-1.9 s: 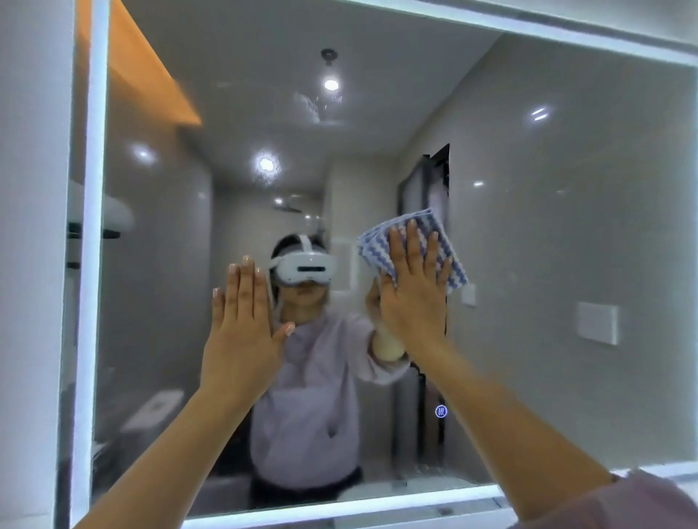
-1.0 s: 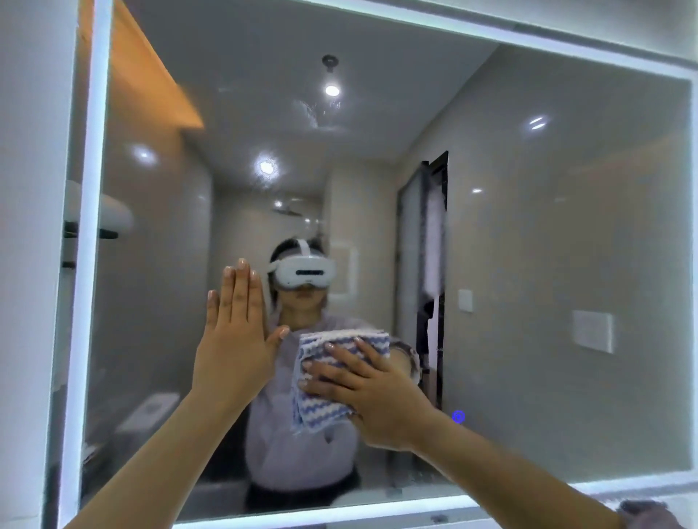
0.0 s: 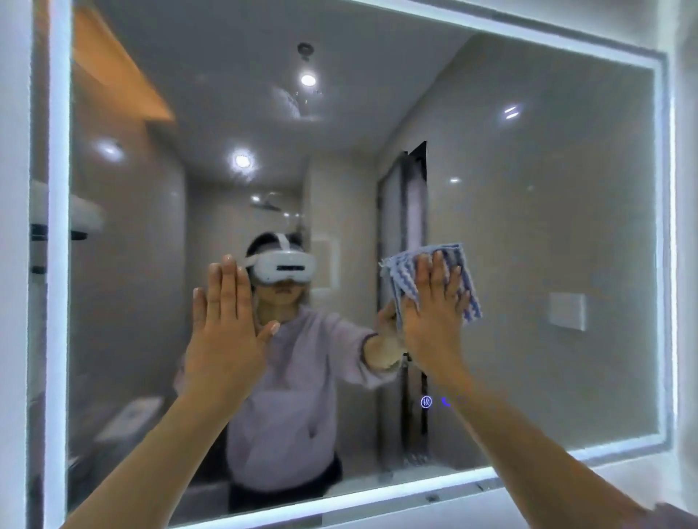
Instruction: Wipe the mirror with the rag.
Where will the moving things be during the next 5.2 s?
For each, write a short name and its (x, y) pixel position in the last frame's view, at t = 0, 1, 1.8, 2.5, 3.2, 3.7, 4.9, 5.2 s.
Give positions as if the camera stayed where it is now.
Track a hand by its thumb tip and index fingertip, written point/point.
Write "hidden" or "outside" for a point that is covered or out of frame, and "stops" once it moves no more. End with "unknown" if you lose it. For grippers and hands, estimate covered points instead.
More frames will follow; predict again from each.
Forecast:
blue and white striped rag: (433, 286) (417, 321) (467, 293) (419, 307) (405, 345) (417, 315) (448, 508) (479, 436)
left hand: (278, 318)/(233, 271) (279, 326)/(236, 281) (370, 324)/(343, 286) (366, 323)/(350, 278) (371, 323)/(348, 279) (365, 322)/(348, 279) (359, 329)/(347, 281) (358, 328)/(348, 280)
right hand: (405, 292)/(422, 262) (410, 346)/(395, 309) (450, 321)/(448, 281) (406, 335)/(393, 295) (388, 377)/(378, 333) (409, 332)/(398, 295) (449, 505)/(421, 486) (471, 463)/(464, 410)

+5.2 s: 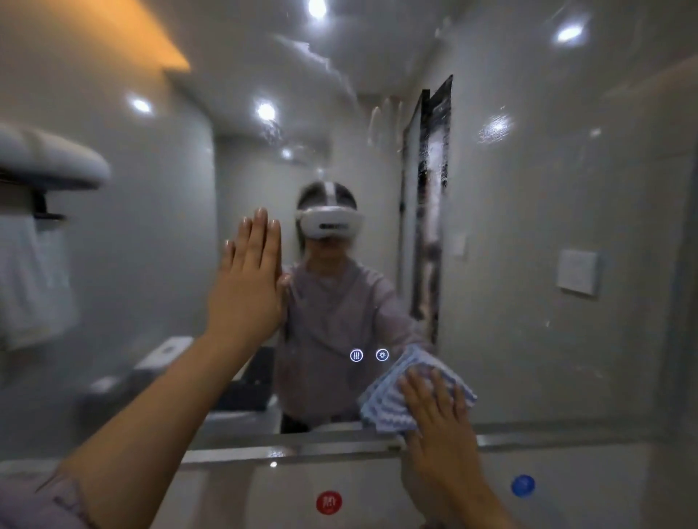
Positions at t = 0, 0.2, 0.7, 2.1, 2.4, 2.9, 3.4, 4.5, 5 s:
blue and white striped rag: (417, 395) (385, 400) (445, 413) (459, 284) (457, 266) (474, 239) (411, 254) (454, 183) (354, 150)
right hand: (404, 420)/(405, 368) (369, 421)/(381, 373) (437, 406)/(431, 385) (436, 297)/(453, 259) (425, 267)/(457, 236) (450, 249)/(473, 211) (399, 274)/(398, 232) (431, 177)/(465, 146) (329, 168)/(325, 122)

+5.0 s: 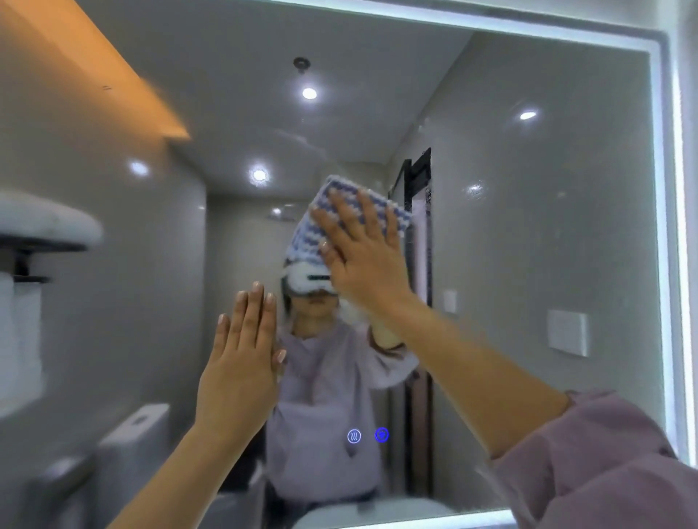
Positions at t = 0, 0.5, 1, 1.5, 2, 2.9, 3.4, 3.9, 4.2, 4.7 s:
blue and white striped rag: (349, 227) (377, 251) (375, 175) (295, 189) (445, 184) (502, 291) (408, 305) (529, 328) (525, 330) (533, 373)
left hand: (276, 346)/(260, 301) (277, 345)/(261, 300) (276, 346)/(260, 301) (277, 345)/(261, 300) (277, 348)/(262, 300) (279, 344)/(262, 300) (277, 350)/(262, 302) (278, 355)/(260, 309) (336, 364)/(320, 334) (455, 384)/(427, 335)
right hand: (325, 243)/(322, 202) (347, 262)/(359, 222) (354, 182)/(360, 144) (267, 212)/(260, 171) (424, 185)/(435, 154) (482, 283)/(507, 260) (383, 323)/(386, 286) (504, 332)/(523, 293) (501, 351)/(511, 313) (522, 412)/(518, 366)

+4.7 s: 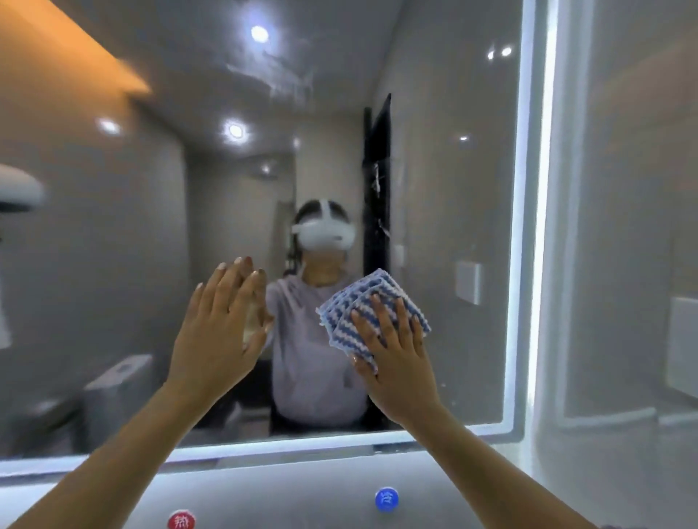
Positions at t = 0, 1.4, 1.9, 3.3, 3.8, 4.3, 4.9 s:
blue and white striped rag: (373, 317) (369, 383) (401, 352) (469, 386) (362, 409) (476, 365) (466, 317)
left hand: (264, 325)/(253, 282) (288, 329)/(267, 281) stops
right hand: (356, 353)/(360, 311) (338, 398)/(347, 357) (373, 356)/(401, 326) (452, 371)/(485, 359) (348, 423)/(358, 384) (457, 353)/(490, 343) (451, 315)/(477, 289)

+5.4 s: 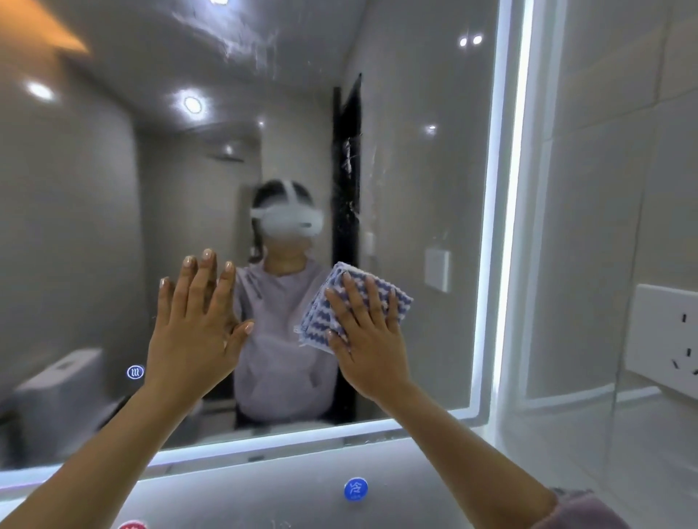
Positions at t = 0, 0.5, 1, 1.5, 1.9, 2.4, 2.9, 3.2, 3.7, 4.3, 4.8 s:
blue and white striped rag: (356, 309) (438, 255) (427, 252) (372, 252) (357, 229) (347, 266) (375, 178) (406, 193) (289, 174) (388, 167) (332, 100)
right hand: (332, 329)/(334, 288) (421, 240)/(460, 222) (408, 251)/(441, 218) (347, 257)/(374, 220) (329, 242)/(332, 203) (323, 274)/(353, 241) (353, 185)/(371, 143) (383, 185)/(419, 159) (266, 189)/(264, 141) (364, 162)/(397, 130) (307, 115)/(312, 69)

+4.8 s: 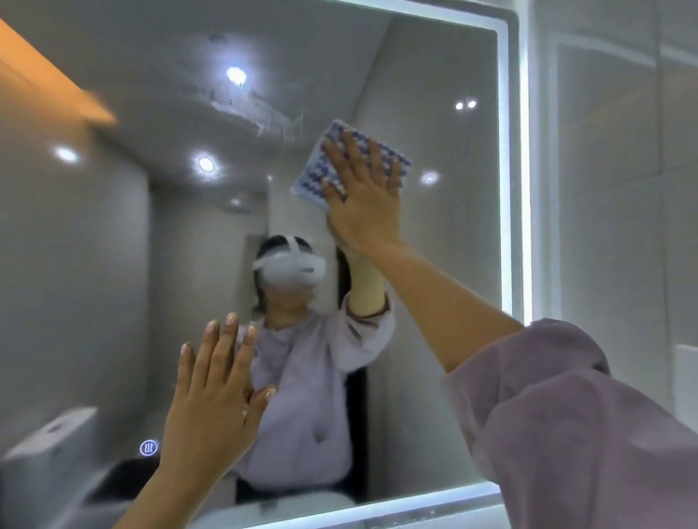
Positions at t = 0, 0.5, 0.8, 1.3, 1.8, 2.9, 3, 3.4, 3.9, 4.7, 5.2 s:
blue and white striped rag: (352, 169) (464, 231) (287, 193) (418, 162) (292, 207) (247, 164) (238, 163) (390, 137) (180, 188) (436, 141) (368, 150)
left hand: (272, 377)/(246, 335) (273, 375)/(248, 334) (271, 378)/(245, 334) (267, 387)/(245, 336) (229, 307)/(203, 260) (190, 320)/(159, 256) (184, 320)/(153, 254) (222, 315)/(189, 263) (184, 313)/(144, 259) (238, 298)/(203, 245) (255, 288)/(223, 233)
right hand: (329, 183)/(334, 143) (445, 222)/(474, 199) (261, 211)/(255, 168) (396, 161)/(412, 127) (262, 226)/(250, 185) (213, 183)/(206, 135) (207, 181)/(196, 133) (374, 130)/(383, 92) (151, 216)/(129, 173) (411, 138)/(431, 101) (350, 160)/(353, 116)

